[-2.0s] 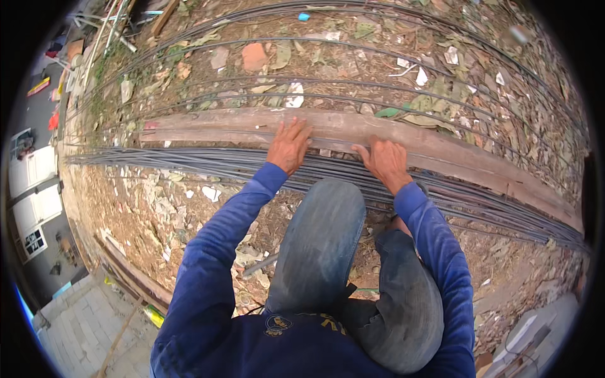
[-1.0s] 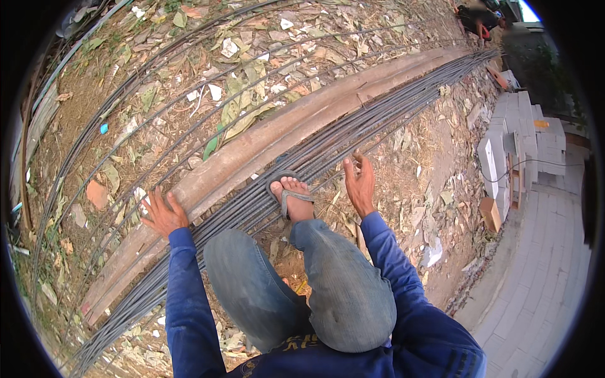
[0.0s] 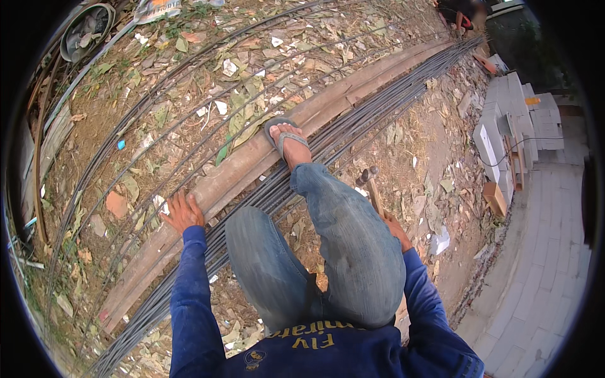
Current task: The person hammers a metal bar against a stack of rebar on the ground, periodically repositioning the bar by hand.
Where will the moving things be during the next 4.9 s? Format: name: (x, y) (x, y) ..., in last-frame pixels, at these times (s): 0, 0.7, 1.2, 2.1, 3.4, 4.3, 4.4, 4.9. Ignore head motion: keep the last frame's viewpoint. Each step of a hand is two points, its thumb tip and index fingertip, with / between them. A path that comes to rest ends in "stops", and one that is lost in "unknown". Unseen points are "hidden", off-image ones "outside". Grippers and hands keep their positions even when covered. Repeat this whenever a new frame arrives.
wooden-handled hammer: (374, 194) (358, 78) (356, 114) (460, 30) (338, 113) (369, 88) (396, 102) (400, 118)
long thin steel rebar: (260, 162) (262, 161) (266, 160) (254, 161) (265, 152) (246, 168) (248, 165) (265, 150)
left hand: (190, 196)/(181, 191) (186, 202)/(180, 200) (186, 197)/(183, 198) (175, 200)/(173, 205) (181, 192)/(179, 197) (173, 198)/(173, 204) (176, 196)/(176, 201) (182, 187)/(181, 192)
right hand: (374, 216)/(372, 215) (362, 94)/(367, 104) (359, 120)/(366, 121) (455, 46)/(445, 55) (342, 131)/(347, 134) (358, 121)/(361, 124) (359, 130)/(361, 130) (401, 151)/(400, 157)

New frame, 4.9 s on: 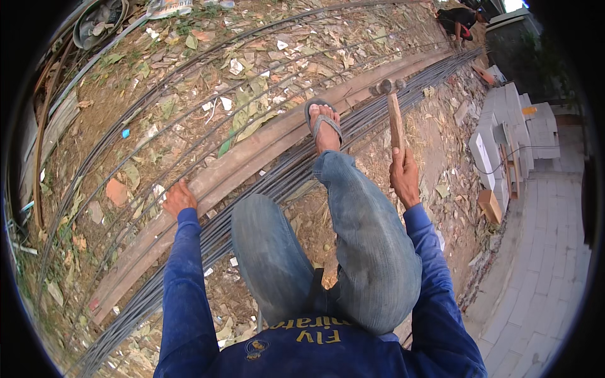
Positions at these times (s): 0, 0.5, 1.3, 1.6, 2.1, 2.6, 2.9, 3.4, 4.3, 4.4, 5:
wooden-handled hammer: (395, 119) (323, 137) hidden hidden (362, 215) (359, 214) (359, 212) (361, 214) (365, 214) stops
long thin steel rebar: (265, 149) (254, 159) (263, 152) (266, 156) (279, 138) (267, 154) (273, 143) (272, 152) (264, 158) (262, 156) (270, 150)
left hand: (182, 181)/(181, 186) (176, 190)/(173, 196) (204, 204)/(196, 201) (203, 201)/(198, 201) (205, 191)/(201, 196) (209, 196)/(203, 204) (202, 193)/(197, 202) (207, 198)/(202, 204) (206, 200)/(201, 198) stops
right hand: (395, 150)/(395, 157) (333, 155)/(338, 154) (377, 227)/(378, 223) (376, 229)/(377, 225) (373, 222)/(375, 220) (370, 219)/(371, 219) (369, 217)/(371, 216) (370, 219)/(372, 219) (372, 216)/(375, 218) (371, 214)/(373, 216) (371, 215)/(372, 213)

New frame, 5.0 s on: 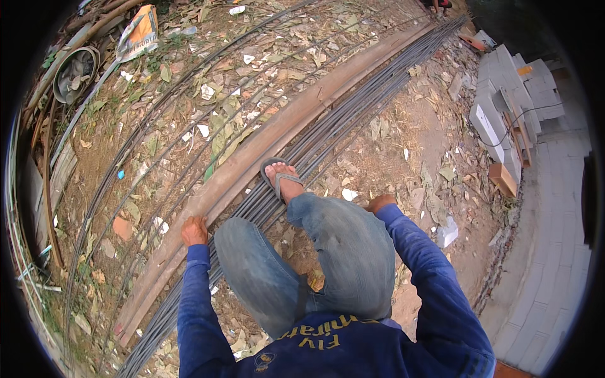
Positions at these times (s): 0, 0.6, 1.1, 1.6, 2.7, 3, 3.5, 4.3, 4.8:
wooden-handled hammer: (366, 207) (362, 208) (361, 209) (363, 208) (319, 120) (411, 66) (344, 107) (357, 185) hidden
long thin steel rebar: (258, 163) (248, 162) (247, 165) (251, 164) (251, 167) (245, 173) (245, 170) (254, 163) (256, 163)
right hand: (372, 212)/(374, 209) (370, 211)/(373, 208) (374, 215)/(376, 211) (374, 211)/(376, 211) (325, 138)/(326, 151) (394, 98)/(369, 102) (342, 130)/(329, 147) (364, 203)/(366, 217) (370, 239)/(375, 239)

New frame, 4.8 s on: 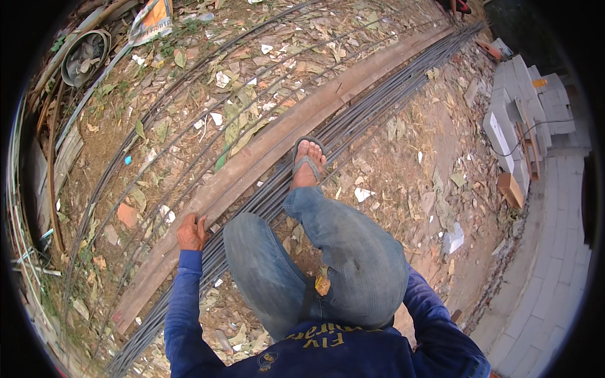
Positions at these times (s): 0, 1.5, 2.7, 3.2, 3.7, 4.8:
long thin steel rebar: (267, 157) (216, 161) (276, 107) stops
long thin steel rebar: (230, 97) (230, 97) (235, 94) (235, 94) (274, 137) (265, 180)
left hand: (205, 217)/(198, 218) (187, 186)/(182, 187) (161, 168)/(152, 159) (157, 162)/(151, 162) (173, 232)/(165, 241) (187, 248)/(181, 258)
right hand: (376, 240)/(381, 240) (349, 208)/(361, 205) (370, 227)/(383, 231) (366, 231)/(379, 236) (362, 232)/(371, 234) (354, 218)/(359, 216)

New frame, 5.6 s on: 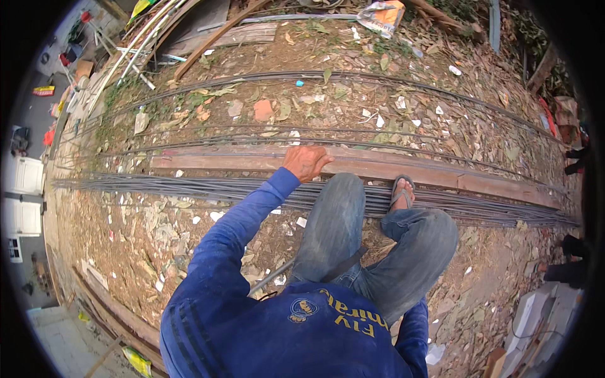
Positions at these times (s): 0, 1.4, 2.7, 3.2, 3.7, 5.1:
long thin steel rebar: (364, 159) (416, 162) (408, 173) (391, 175) (394, 175) (398, 172)
left hand: (329, 159)/(318, 159) (325, 158)/(317, 159) (343, 169)/(332, 169) (335, 172)/(326, 173) (336, 169)/(327, 170) (333, 166)/(330, 150)
right hand: (401, 277)/(404, 278) (400, 279)/(400, 281) (395, 280)/(395, 283) (396, 278)/(398, 286) (400, 285)/(400, 287) (426, 286)/(417, 292)

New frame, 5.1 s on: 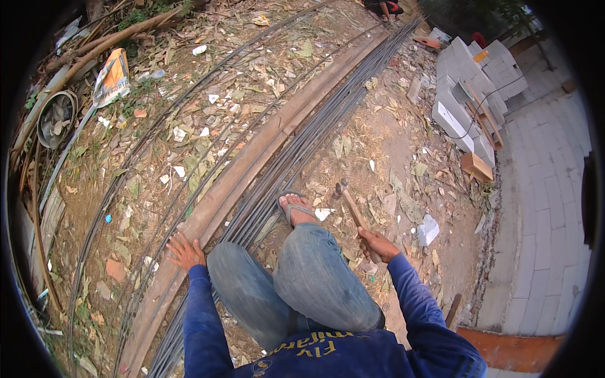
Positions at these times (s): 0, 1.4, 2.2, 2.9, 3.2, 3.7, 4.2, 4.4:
wooden-handled hammer: (354, 212) (415, 21) (339, 95) (371, 67) (348, 78) (291, 151) (351, 87) (270, 186)
long thin steel rebar: (238, 183) (243, 185) (245, 181) (246, 182) (243, 184) (240, 182) (228, 196) (230, 192)
left hand: (194, 241)/(179, 233) (159, 251)/(154, 262) (160, 244)/(157, 255) (162, 239)/(162, 254) (158, 240)/(161, 255) (163, 233)/(168, 248) (164, 234)/(170, 246) (167, 229)/(172, 239)
right hand: (358, 230)/(357, 240) (403, 27)/(397, 30) (344, 107)/(345, 114) (360, 82)/(362, 86) (350, 98)/(347, 106) (305, 164)/(308, 166) (319, 132)/(303, 127) (286, 195)/(295, 193)

